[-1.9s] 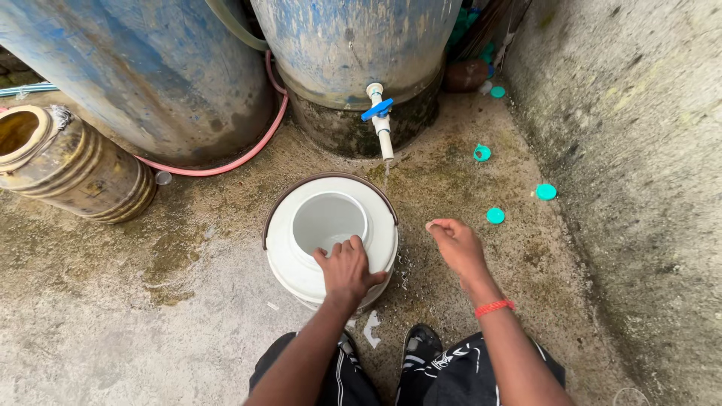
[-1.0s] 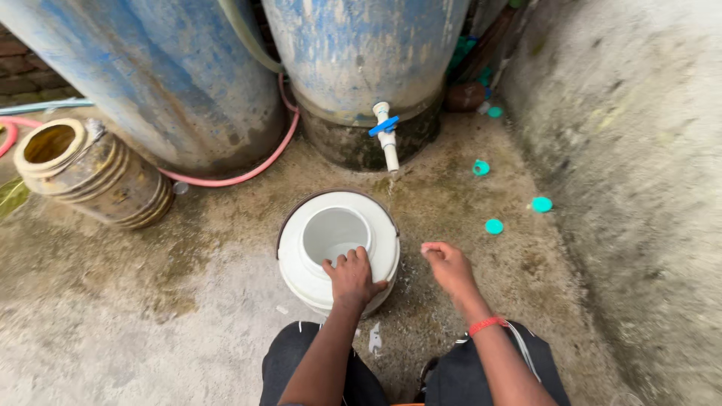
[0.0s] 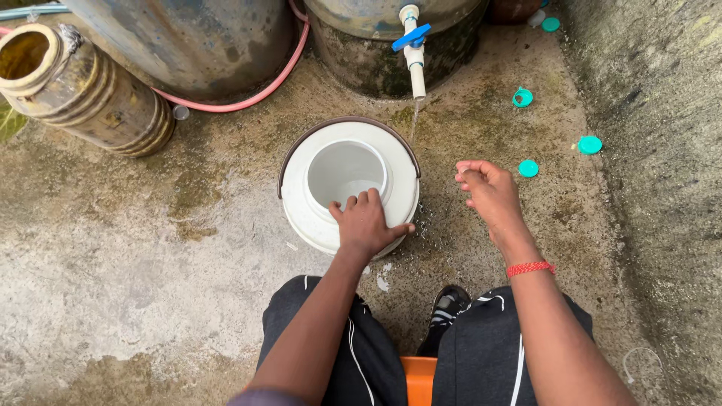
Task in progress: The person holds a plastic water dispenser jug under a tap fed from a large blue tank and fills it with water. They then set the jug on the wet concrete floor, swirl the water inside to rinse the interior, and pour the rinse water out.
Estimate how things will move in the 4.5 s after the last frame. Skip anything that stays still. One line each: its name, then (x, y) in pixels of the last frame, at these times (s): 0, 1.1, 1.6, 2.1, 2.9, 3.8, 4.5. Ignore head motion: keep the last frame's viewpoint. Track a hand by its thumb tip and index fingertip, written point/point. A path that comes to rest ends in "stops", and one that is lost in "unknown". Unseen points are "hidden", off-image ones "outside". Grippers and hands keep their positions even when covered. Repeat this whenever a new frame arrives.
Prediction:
white and brown plastic water dispenser jug: (350, 189) (358, 185) (399, 213) (397, 202) (399, 200) (394, 198) (392, 203)
left hand: (408, 233)/(372, 205) (332, 181)/(282, 187) (404, 157)/(390, 156) (414, 165)/(388, 162) (417, 147)/(347, 95) (380, 190)/(384, 162) (389, 201)/(382, 164)
right hand: (464, 174)/(457, 170) (368, 208)/(373, 210) (404, 181)/(409, 174) (441, 111)/(434, 118) (451, 150)/(435, 132) (436, 120)/(423, 123) (435, 170)/(435, 157)

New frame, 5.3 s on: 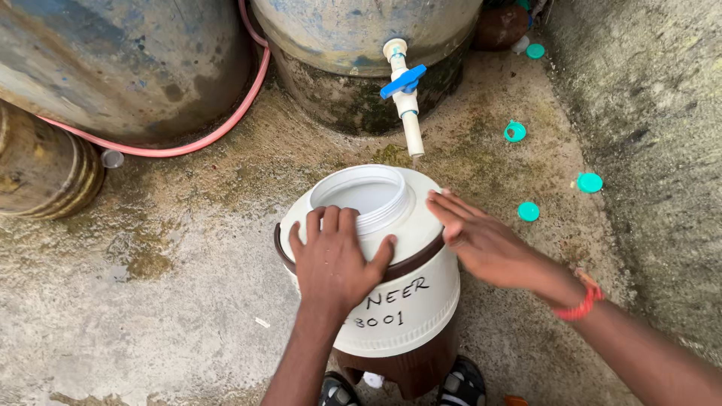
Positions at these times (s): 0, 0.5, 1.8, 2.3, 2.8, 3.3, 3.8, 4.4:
white and brown plastic water dispenser jug: (378, 277) (394, 278) (381, 273) (370, 273) (373, 272) (368, 269) (365, 265) (356, 269)
left hand: (392, 243)/(351, 220) (425, 242)/(387, 224) (386, 230)/(349, 215) (354, 262)/(341, 233) (352, 217)/(319, 197) (358, 248)/(343, 196) (354, 228)/(344, 193) (354, 231)/(342, 196)
right hand: (448, 227)/(433, 198) (433, 156)/(409, 184) (417, 173)/(392, 183) (354, 182)/(367, 190) (414, 260)/(418, 257) (392, 216)/(400, 198) (396, 210)/(390, 197) (398, 234)/(406, 229)

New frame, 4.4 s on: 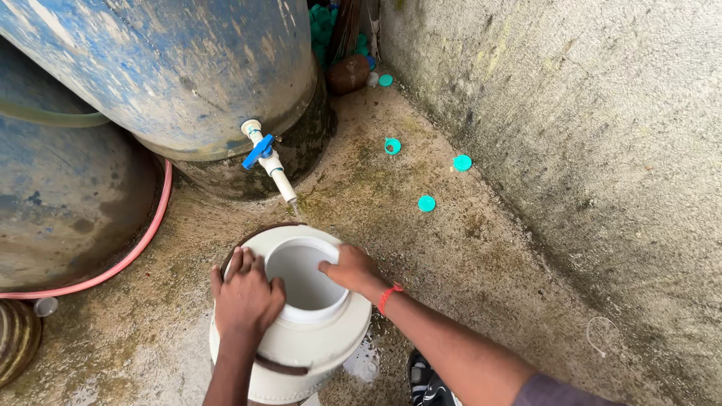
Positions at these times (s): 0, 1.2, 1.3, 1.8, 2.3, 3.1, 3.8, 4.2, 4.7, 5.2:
white and brown plastic water dispenser jug: (291, 312) (292, 306) (305, 302) (314, 312) (310, 301) (308, 301) (311, 299) (327, 299) (325, 314) (315, 309)
left hand: (273, 280)/(255, 255) (240, 310)/(215, 293) (254, 306)/(229, 291) (274, 282)/(273, 283) (257, 206)/(261, 217) (289, 231)/(294, 239) (266, 210)/(276, 223) (274, 212)/(293, 209) (270, 331)/(263, 302) (252, 275)/(261, 261)
right hand: (319, 267)/(329, 260) (322, 292)/(348, 229) (332, 285)/(356, 222) (350, 275)/(377, 230) (348, 262)/(359, 231) (336, 274)/(332, 240) (342, 272)/(339, 240) (336, 279)/(333, 246) (347, 274)/(326, 247) (353, 259)/(349, 240)

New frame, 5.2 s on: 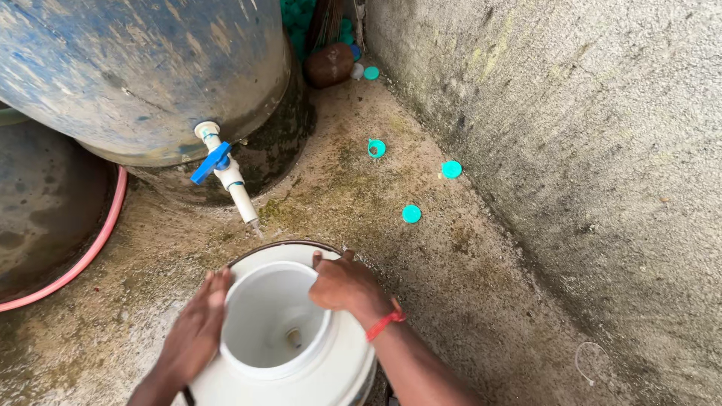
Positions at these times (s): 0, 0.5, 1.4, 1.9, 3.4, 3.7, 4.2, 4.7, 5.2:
white and brown plastic water dispenser jug: (284, 333) (291, 326) (303, 333) (289, 353) (293, 354) (297, 353) (284, 363) (299, 346) (312, 346)
left hand: (213, 296)/(227, 276) (230, 221)/(250, 218) (252, 227)/(259, 228) (222, 384)/(212, 340) (242, 339)/(218, 310) (246, 346)/(224, 317) (235, 360)/(213, 322) (252, 319)/(233, 298) (267, 307)/(263, 288)
right hand: (327, 277)/(324, 254) (322, 298)/(323, 264) (320, 312)/(301, 279) (320, 289)/(319, 275) (310, 224)/(332, 250) (296, 213)/(288, 222) (267, 228)/(267, 232) (314, 314)/(310, 269) (261, 276)/(253, 265)

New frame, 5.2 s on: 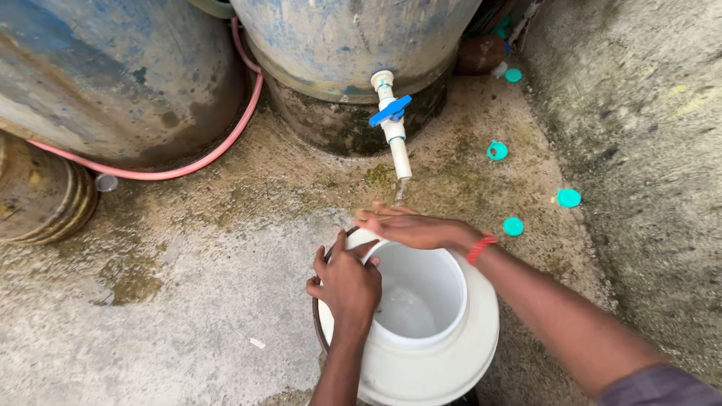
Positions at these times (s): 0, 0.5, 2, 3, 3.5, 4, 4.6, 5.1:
white and brown plastic water dispenser jug: (406, 314) (414, 299) (336, 282) (426, 319) (428, 315) (427, 307) (421, 310) (417, 307)
left hand: (374, 263)/(374, 245) (382, 246)/(376, 231) (304, 273)/(253, 261) (341, 184)/(356, 185) (396, 184)/(400, 192) (387, 195)/(396, 202) (367, 343)/(352, 289) (359, 195)/(370, 195)
right hand: (378, 234)/(362, 221) (439, 303)/(476, 260) (363, 325)/(362, 325) (441, 374)/(441, 366) (452, 385)/(453, 385) (446, 363)/(444, 356) (431, 327)/(428, 319) (428, 338)/(421, 333)

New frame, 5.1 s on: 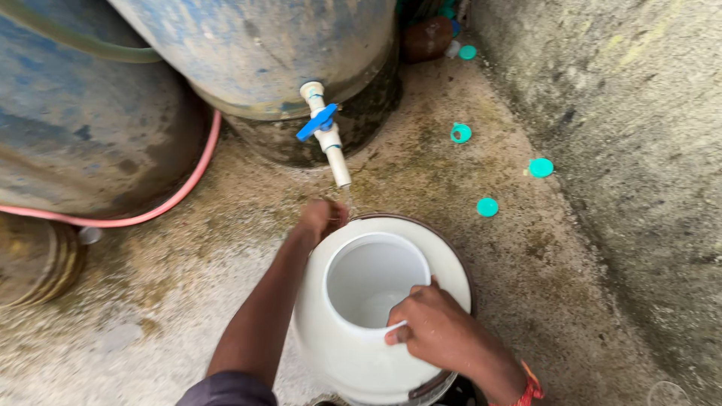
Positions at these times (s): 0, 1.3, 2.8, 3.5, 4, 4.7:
white and brown plastic water dispenser jug: (384, 309) (374, 305) (370, 293) (363, 300) (379, 302) (374, 302)
left hand: (333, 202)/(344, 200) (347, 337)/(307, 294) (346, 184)/(351, 195) (347, 294)/(298, 278) (357, 278)/(312, 267) (330, 301)/(307, 273)
right hand: (397, 338)/(390, 335) (369, 304)/(375, 297) (362, 329)/(370, 323) (358, 292)/(362, 287) (453, 199)/(441, 198) (351, 176)/(347, 183)

